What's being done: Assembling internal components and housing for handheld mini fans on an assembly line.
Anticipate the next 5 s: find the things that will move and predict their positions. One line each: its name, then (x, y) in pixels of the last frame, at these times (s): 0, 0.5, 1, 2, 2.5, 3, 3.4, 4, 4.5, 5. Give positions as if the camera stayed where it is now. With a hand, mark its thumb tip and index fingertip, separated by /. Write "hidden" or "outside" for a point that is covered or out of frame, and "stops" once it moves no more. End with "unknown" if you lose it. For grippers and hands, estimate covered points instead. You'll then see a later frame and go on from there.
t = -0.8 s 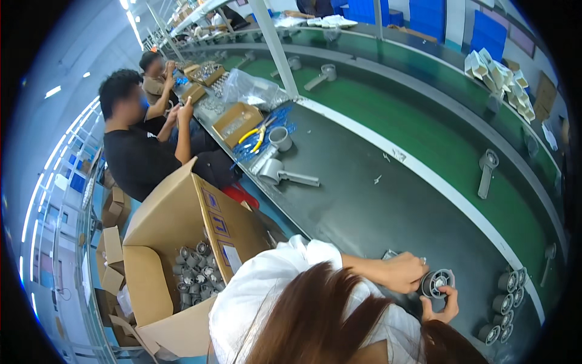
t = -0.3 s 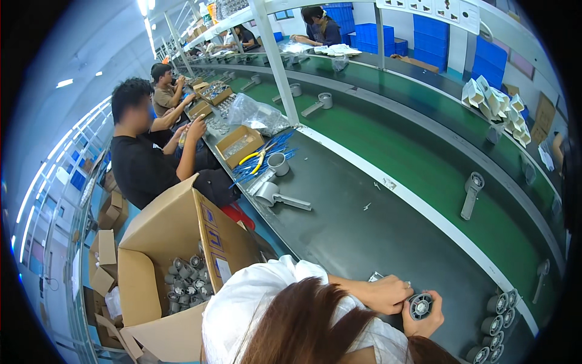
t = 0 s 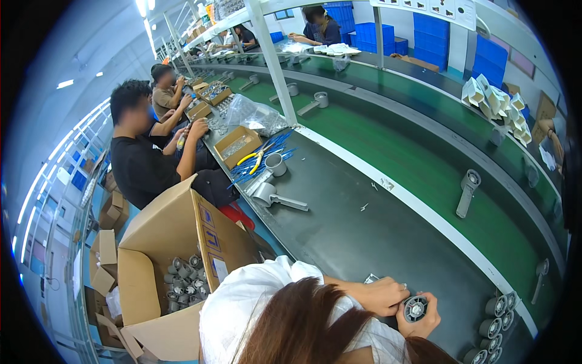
gray fan housing with motor: (415, 308) (412, 309) (413, 309) (417, 307) (424, 303) (430, 296) (428, 295) (412, 309) (412, 310) (413, 305)
left hand: (395, 307)/(399, 298) (394, 306)/(398, 297) (393, 307)/(398, 297) (399, 306)/(405, 295) (405, 301)/(409, 291) (414, 294)/(419, 287) (412, 293)/(417, 287) (397, 299)/(404, 293) (396, 295)/(401, 292) (396, 298)/(395, 293)
right hand: (403, 306)/(423, 295) (399, 307)/(419, 296) (397, 308)/(421, 296) (395, 308)/(431, 292) (404, 306)/(443, 289) (412, 303)/(445, 289) (411, 302)/(441, 288) (398, 310)/(432, 294) (393, 312)/(438, 289) (414, 312)/(438, 286)

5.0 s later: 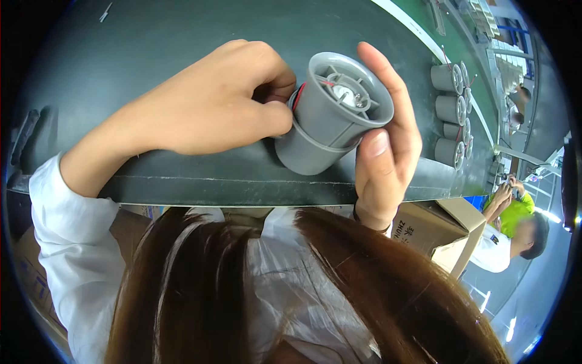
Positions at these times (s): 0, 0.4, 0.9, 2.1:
gray fan housing with motor: (333, 111) (328, 109) (327, 119) (318, 130)
left hand: (273, 115)/(264, 106) (274, 110)/(260, 107) (276, 117)/(295, 96) (255, 122)/(264, 113)
right hand: (364, 136)/(369, 47) (396, 117)/(365, 38) (311, 170)/(381, 59) (344, 182)/(358, 60)

